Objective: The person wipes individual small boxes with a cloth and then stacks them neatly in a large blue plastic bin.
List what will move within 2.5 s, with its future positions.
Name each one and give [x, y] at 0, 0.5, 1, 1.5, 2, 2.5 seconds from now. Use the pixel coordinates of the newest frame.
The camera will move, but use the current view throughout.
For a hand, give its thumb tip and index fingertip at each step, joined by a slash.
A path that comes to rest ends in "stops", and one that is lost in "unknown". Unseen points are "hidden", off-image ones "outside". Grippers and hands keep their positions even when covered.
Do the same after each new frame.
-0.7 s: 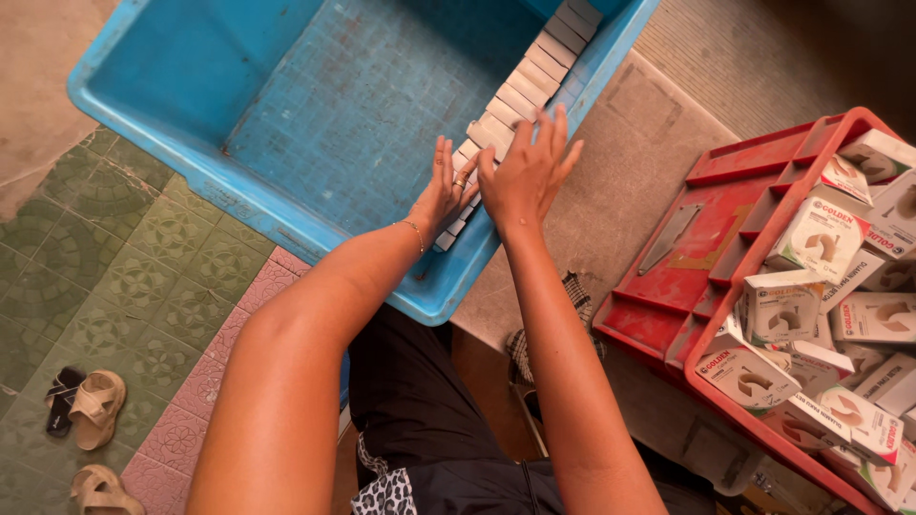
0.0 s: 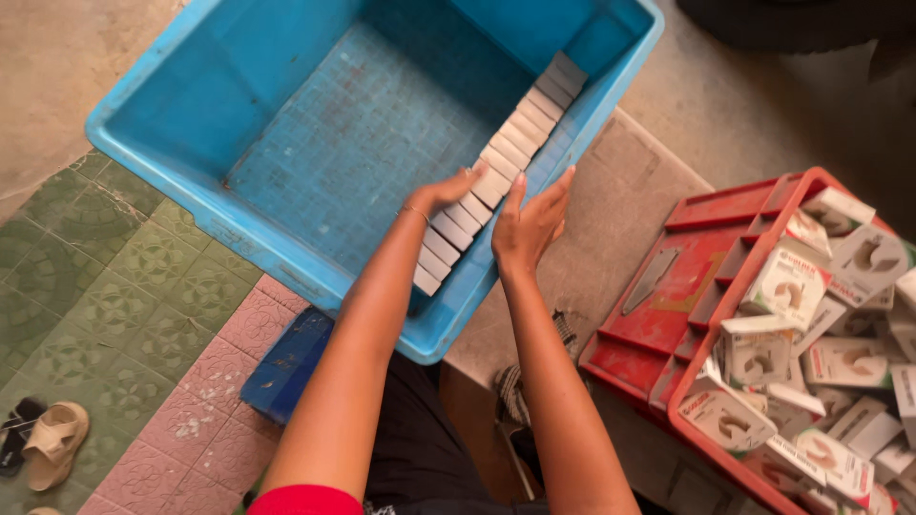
left hand: [487, 163]/[462, 172] [495, 143]/[484, 167] [436, 186]/[400, 225] [436, 198]/[404, 232] [428, 193]/[404, 234] [432, 256]/[414, 269]

